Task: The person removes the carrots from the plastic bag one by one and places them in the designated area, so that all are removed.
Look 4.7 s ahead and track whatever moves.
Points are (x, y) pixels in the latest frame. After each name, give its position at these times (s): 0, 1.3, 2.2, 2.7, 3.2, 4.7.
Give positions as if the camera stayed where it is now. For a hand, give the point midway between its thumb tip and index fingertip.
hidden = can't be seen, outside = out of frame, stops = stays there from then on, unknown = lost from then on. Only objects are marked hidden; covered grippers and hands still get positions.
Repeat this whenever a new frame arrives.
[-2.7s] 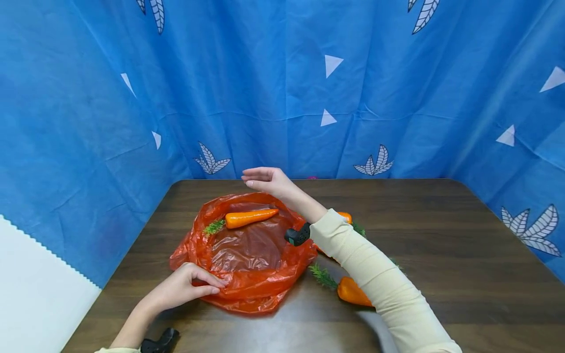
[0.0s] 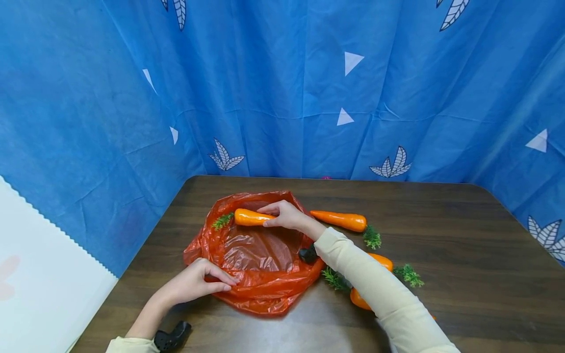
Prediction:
orange carrot with green leaves: (254, 218) (275, 189) (341, 187) (380, 204) (399, 220) (414, 237)
right hand: (259, 219) (284, 190) (350, 191) (390, 208) (411, 225) (424, 243)

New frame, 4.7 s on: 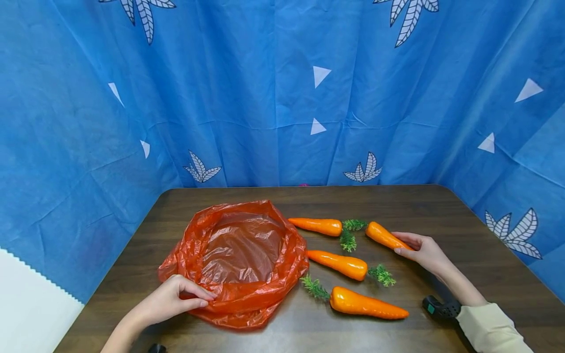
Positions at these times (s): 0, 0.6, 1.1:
left hand: (208, 305) (209, 303) (199, 280)
right hand: (395, 242) (398, 243) (418, 246)

